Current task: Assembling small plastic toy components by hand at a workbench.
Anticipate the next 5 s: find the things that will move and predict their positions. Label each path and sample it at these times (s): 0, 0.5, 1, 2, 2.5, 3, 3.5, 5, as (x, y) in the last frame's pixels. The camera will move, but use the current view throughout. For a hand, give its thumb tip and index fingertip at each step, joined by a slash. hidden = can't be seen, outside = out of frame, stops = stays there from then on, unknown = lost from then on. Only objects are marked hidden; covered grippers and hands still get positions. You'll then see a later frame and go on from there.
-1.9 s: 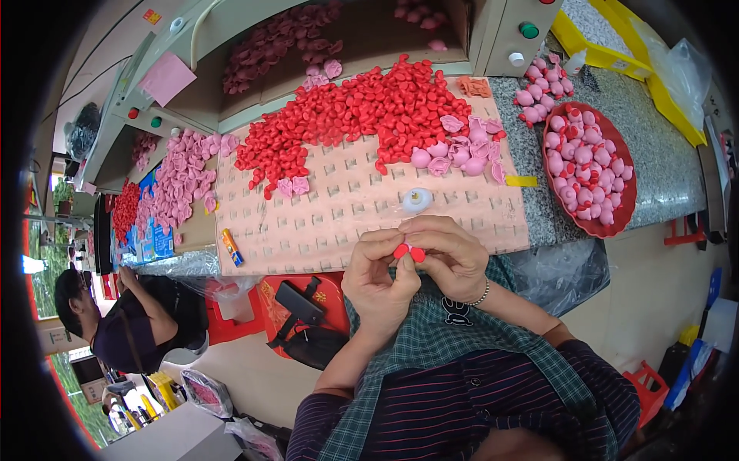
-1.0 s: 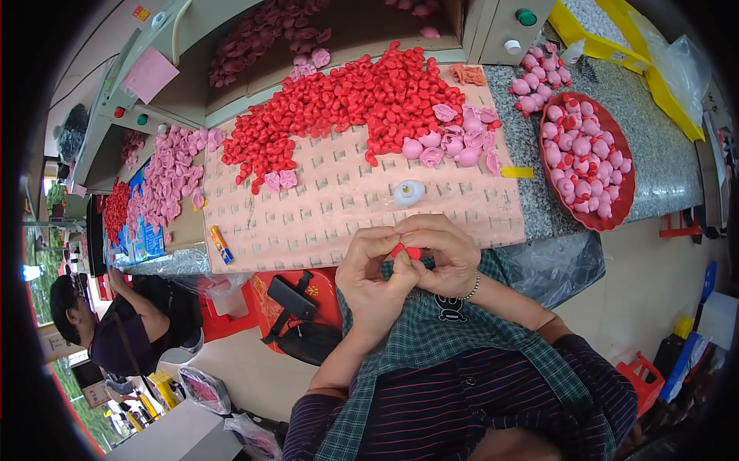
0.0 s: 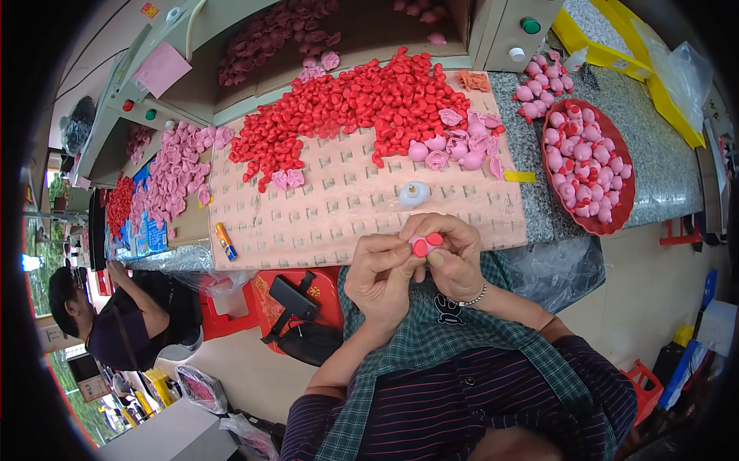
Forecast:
pink toy body with red feet: (425, 243) (425, 245) (417, 247) (404, 242) (402, 243) (395, 239) (407, 239) (400, 242)
left hand: (414, 256)/(404, 251) (414, 257)/(408, 252) (405, 255)/(398, 251) (391, 250)/(383, 244) (388, 247)/(382, 240) (383, 242)/(375, 240) (393, 245)/(387, 240) (403, 256)/(379, 220)
right hand: (432, 254)/(417, 235) (431, 251)/(420, 236) (420, 255)/(412, 237) (410, 250)/(397, 235) (406, 252)/(397, 235) (398, 250)/(391, 233) (411, 247)/(402, 230) (416, 254)/(418, 226)

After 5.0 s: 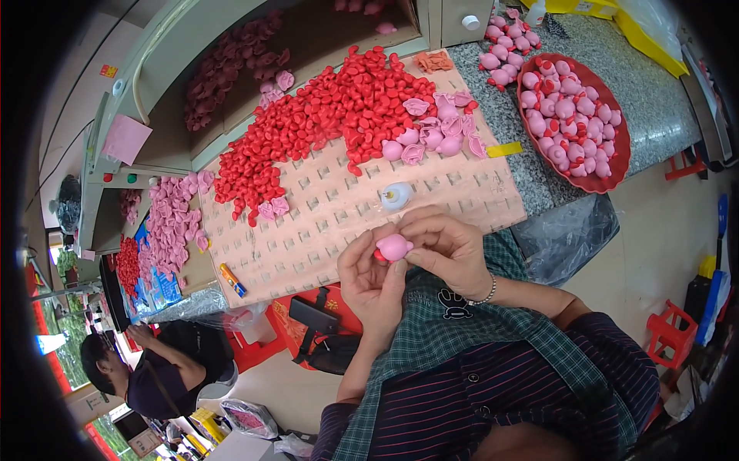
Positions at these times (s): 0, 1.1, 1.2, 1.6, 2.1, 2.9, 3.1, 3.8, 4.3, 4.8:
pink toy body with red feet: (393, 248) (410, 260) (410, 260) (404, 251) (403, 257) (409, 245) (410, 246) (400, 254) (396, 246) (395, 243)
left hand: (399, 260)/(367, 230) (399, 268)/(394, 257) (399, 268)/(393, 257) (409, 260)/(393, 240) (404, 267)/(392, 249) (419, 252)/(399, 237) (419, 255)/(401, 239) (398, 259)/(392, 243) (378, 249)/(383, 228) (372, 246)/(386, 224)
right hand: (412, 256)/(406, 228) (412, 272)/(404, 253) (411, 272)/(403, 253) (418, 257)/(403, 238) (413, 259)/(401, 246) (426, 242)/(409, 225) (425, 249)/(407, 228) (409, 260)/(402, 243) (403, 259)/(399, 240) (401, 254)/(401, 237)

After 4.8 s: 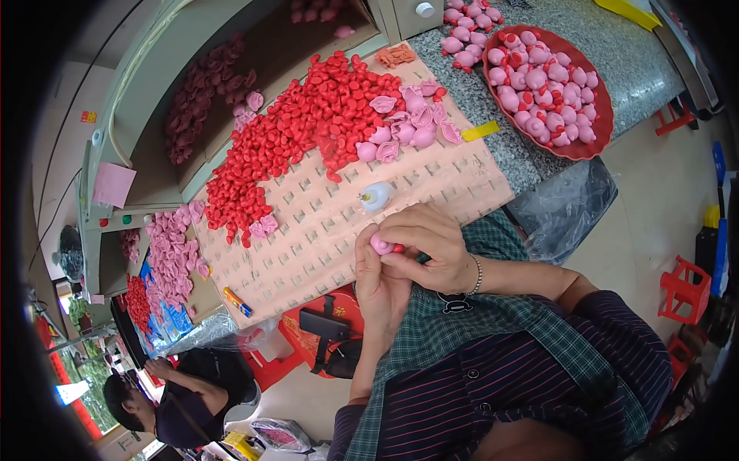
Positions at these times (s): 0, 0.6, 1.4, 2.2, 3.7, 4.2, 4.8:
hollow pink toy half-shell: (388, 151) (388, 151) (388, 151) (388, 151) (404, 241) (398, 242) (394, 248)
left hand: (362, 250)/(373, 226) (355, 246)/(389, 224) (356, 245)/(391, 228) (336, 193)/(322, 179) (390, 262)/(390, 252) (392, 261)/(381, 250) (385, 259)/(372, 244)
right hand: (390, 254)/(386, 237) (389, 262)/(384, 232) (389, 269)/(390, 234) (531, 84)/(539, 57) (408, 245)/(395, 235) (405, 246)/(392, 233) (402, 252)/(388, 238)

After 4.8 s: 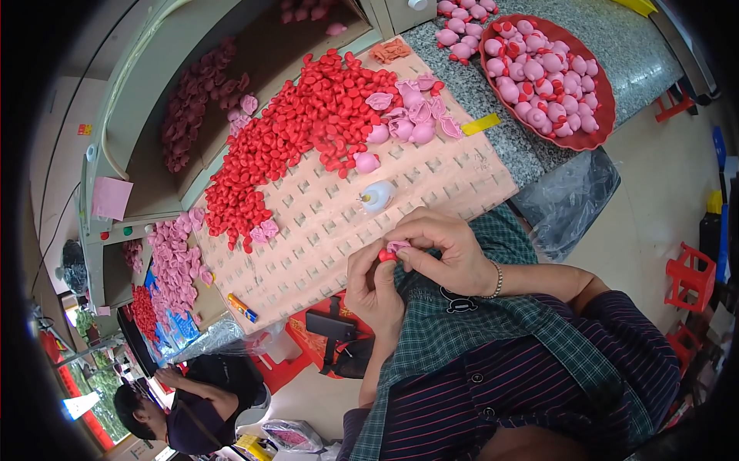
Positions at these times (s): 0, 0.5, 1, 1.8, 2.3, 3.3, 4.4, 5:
hollow pink toy half-shell: (397, 247) (397, 256) (398, 257) (397, 255) (397, 260) (405, 245) (405, 261) (396, 252)
left hand: (389, 258)/(375, 243) (372, 256)/(375, 247) (376, 255)/(374, 246) (386, 266)/(378, 254) (385, 262)/(385, 250) (403, 260)/(382, 244) (387, 262)/(401, 248) (393, 261)/(389, 246)
right hand: (406, 250)/(391, 237) (408, 266)/(381, 239) (407, 273)/(386, 246) (406, 257)/(393, 245) (407, 269)/(392, 256) (412, 251)/(400, 251) (405, 264)/(387, 251) (408, 262)/(390, 243)

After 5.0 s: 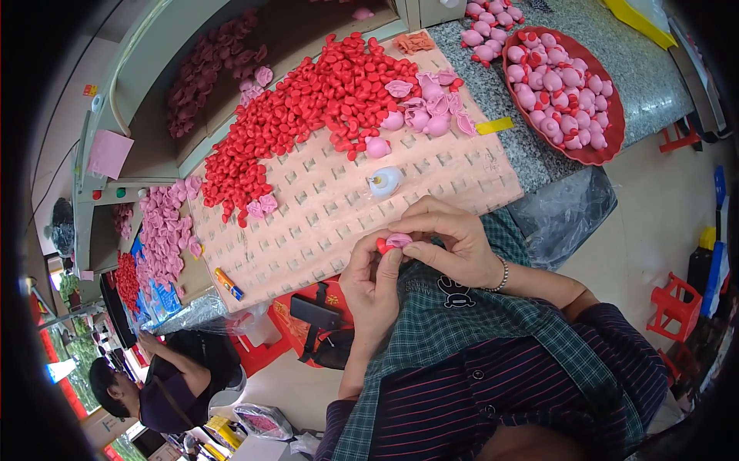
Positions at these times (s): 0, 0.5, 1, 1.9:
red plastic toy feet: (383, 245) (389, 253) (395, 255) hidden
left hand: (394, 249)/(391, 234) (376, 245)/(382, 231) (382, 250)/(386, 233) (396, 243)/(378, 231)

